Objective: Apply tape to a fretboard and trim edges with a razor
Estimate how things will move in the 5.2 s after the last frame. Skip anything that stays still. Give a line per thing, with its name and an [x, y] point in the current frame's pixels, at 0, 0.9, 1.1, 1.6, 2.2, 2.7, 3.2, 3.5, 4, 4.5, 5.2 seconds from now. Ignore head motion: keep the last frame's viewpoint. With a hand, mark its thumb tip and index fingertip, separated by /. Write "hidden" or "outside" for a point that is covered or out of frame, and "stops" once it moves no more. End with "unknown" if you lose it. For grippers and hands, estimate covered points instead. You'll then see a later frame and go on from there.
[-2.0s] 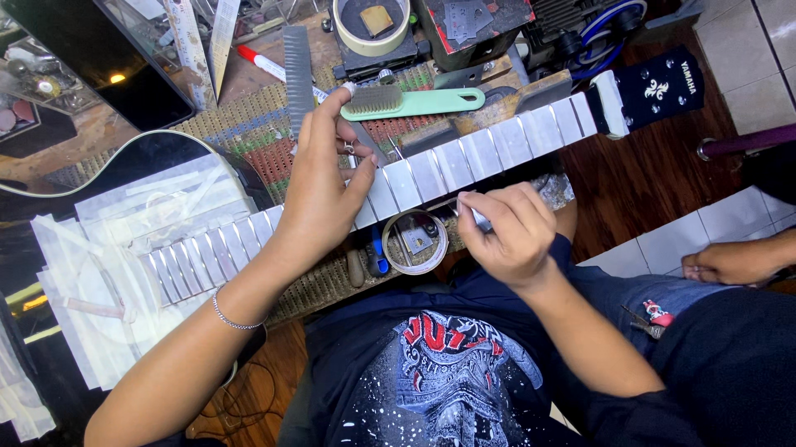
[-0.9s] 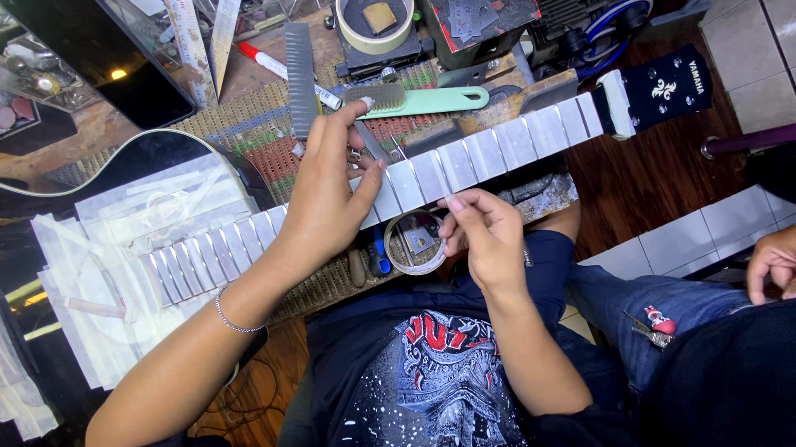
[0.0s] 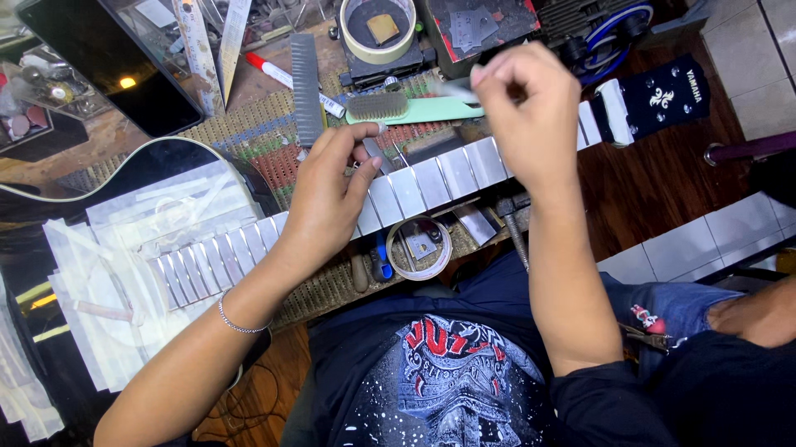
thin masking tape offcut: [456, 91] [481, 117] [474, 115] [422, 123] [375, 144] [338, 159] [347, 135] [354, 119] [366, 89] [385, 126] [429, 159]
left hand: [374, 159]/[380, 130] [415, 124]/[430, 104] [418, 109]/[420, 117] [410, 116]/[415, 82] [356, 130]/[368, 75] [360, 132]/[366, 112] [345, 152]/[344, 140] [333, 158]/[343, 131] [335, 159]/[373, 81] [362, 201]/[406, 116] [365, 148]/[383, 133]
right hand: [481, 73]/[490, 101] [487, 96]/[509, 102] [478, 98]/[482, 87] [421, 138]/[408, 95] [426, 143]/[436, 127] [423, 166]/[416, 125] [526, 204]/[516, 189] [543, 218]/[532, 204] [493, 235]/[486, 217] [393, 181]/[431, 114] [426, 164]/[454, 127]

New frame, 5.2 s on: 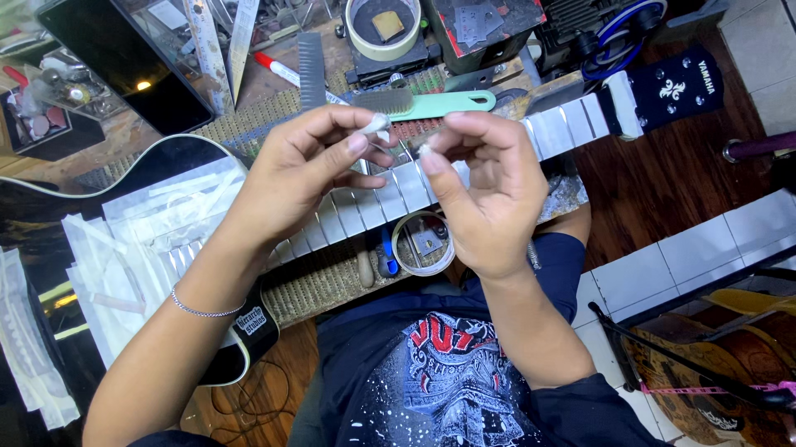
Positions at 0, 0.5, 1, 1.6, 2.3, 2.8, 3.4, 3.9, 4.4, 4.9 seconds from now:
left hand: [363, 141]/[382, 126] [343, 121]/[354, 127] [345, 118]/[341, 87] [414, 156]/[430, 121] [437, 156]/[454, 133] [431, 151]/[454, 137] [432, 145]/[457, 129] [428, 149]/[457, 135] [427, 147]/[458, 131] [429, 147]/[450, 139]
right hand: [423, 156]/[451, 119] [426, 116]/[423, 93] [390, 140]/[378, 111] [504, 178]/[494, 166] [468, 205]/[459, 213] [471, 192]/[455, 202] [465, 219]/[450, 201] [464, 216]/[447, 201] [462, 217]/[444, 204] [487, 210]/[477, 190]

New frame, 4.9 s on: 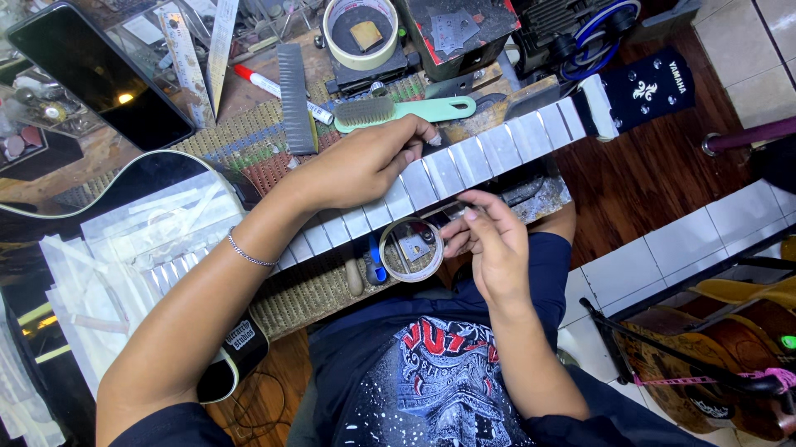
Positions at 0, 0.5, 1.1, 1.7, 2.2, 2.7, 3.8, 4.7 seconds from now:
small razor blade: [458, 212] hidden hidden hidden hidden hidden [498, 160] [498, 160]
wide masking tape piece: [397, 199] [397, 199] [397, 199] [397, 199] [397, 199] [409, 164] [420, 184] [434, 216]
left hand: [409, 154]/[429, 145] [411, 151]/[437, 146] [417, 155]/[417, 136] [412, 152]/[408, 141] [402, 144]/[403, 120] [391, 139]/[401, 132] [408, 191]/[418, 174] [462, 254]/[468, 247]
right hand: [470, 213]/[459, 193] [473, 207]/[473, 177] [482, 198]/[477, 171] [483, 185]/[472, 181] [476, 165]/[466, 168] [472, 158]/[465, 165] [428, 191]/[426, 154] [436, 197]/[426, 203]

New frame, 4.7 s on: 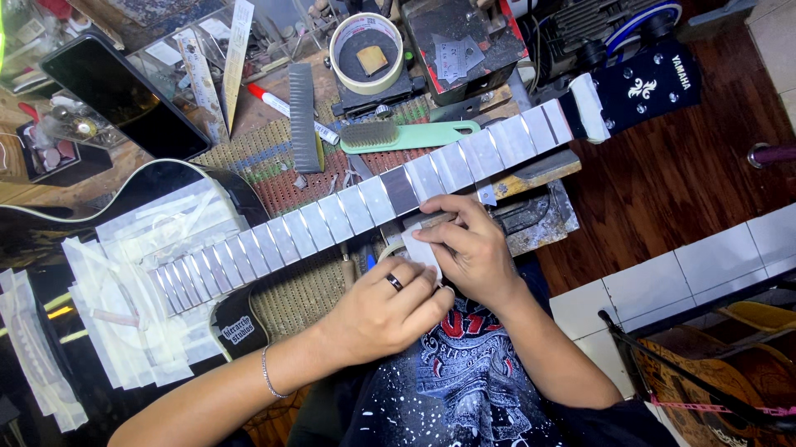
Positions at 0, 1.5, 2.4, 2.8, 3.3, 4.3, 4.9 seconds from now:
wide masking tape piece: [420, 248] [391, 193] [391, 196] [389, 195] [395, 201] [397, 210] [404, 214]
left hand: [439, 295]/[447, 286] [387, 166]/[385, 125] [393, 175]/[388, 133] [390, 169]/[384, 130] [400, 183]/[390, 144] [390, 179]/[393, 157] [387, 179]/[392, 161]
right hand: [424, 229]/[413, 235] [407, 217]/[428, 190] [408, 219]/[427, 188] [408, 217]/[427, 191] [410, 221]/[427, 194] [415, 229]/[437, 246] [408, 194]/[429, 215]

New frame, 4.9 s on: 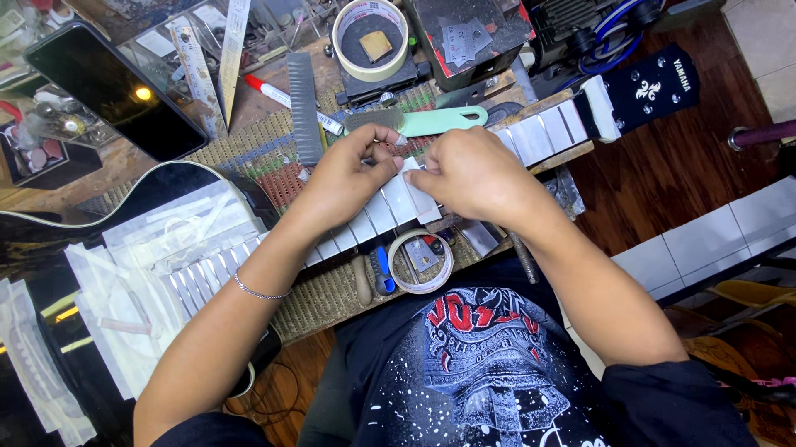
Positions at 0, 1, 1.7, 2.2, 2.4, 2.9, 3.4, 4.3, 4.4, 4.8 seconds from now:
left hand: [395, 162]/[399, 144] [404, 169]/[401, 139] [418, 182]/[410, 154] [405, 165]/[405, 143] [409, 170]/[403, 141] [408, 168]/[386, 129] [408, 169]/[386, 132] [408, 178]/[402, 147] [408, 177]/[403, 148] [401, 168]/[399, 145]
right hand: [419, 174]/[442, 193] [441, 229]/[433, 228] [427, 224]/[423, 232] [428, 223]/[425, 239] [428, 224]/[425, 240] [430, 225]/[425, 242] [427, 226]/[424, 243] [431, 209]/[461, 241] [426, 201]/[458, 230] [426, 190]/[457, 216]

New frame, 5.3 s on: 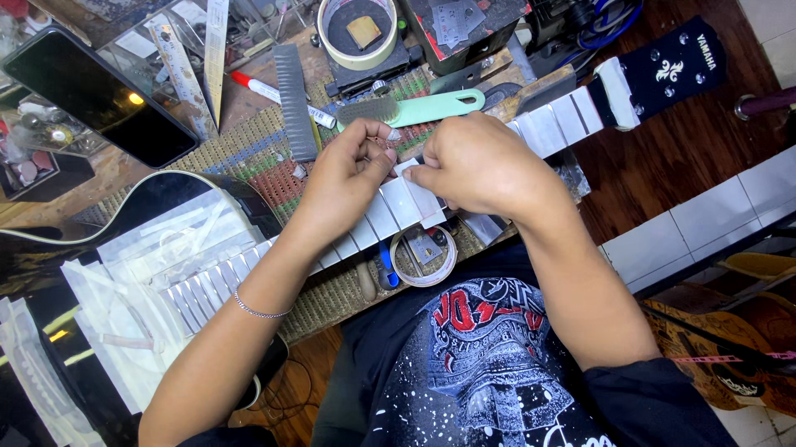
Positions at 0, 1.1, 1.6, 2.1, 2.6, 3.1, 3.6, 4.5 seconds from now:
small razor blade: hidden [490, 214] [502, 201] [514, 188] [526, 176] [432, 182] [424, 171] [418, 171]
left hand: [386, 155]/[391, 136] [419, 180]/[408, 143] [415, 171]/[407, 146] [408, 161]/[400, 140] [405, 166]/[399, 138] [401, 160]/[374, 117] [399, 158]/[378, 119] [387, 154]/[391, 135]
right hand: [421, 172]/[448, 198] [510, 226]/[506, 235] [551, 207]/[552, 199] [535, 187]/[537, 181] [529, 188]/[523, 191] [446, 194]/[441, 179] [429, 184]/[421, 167] [425, 185]/[415, 169]

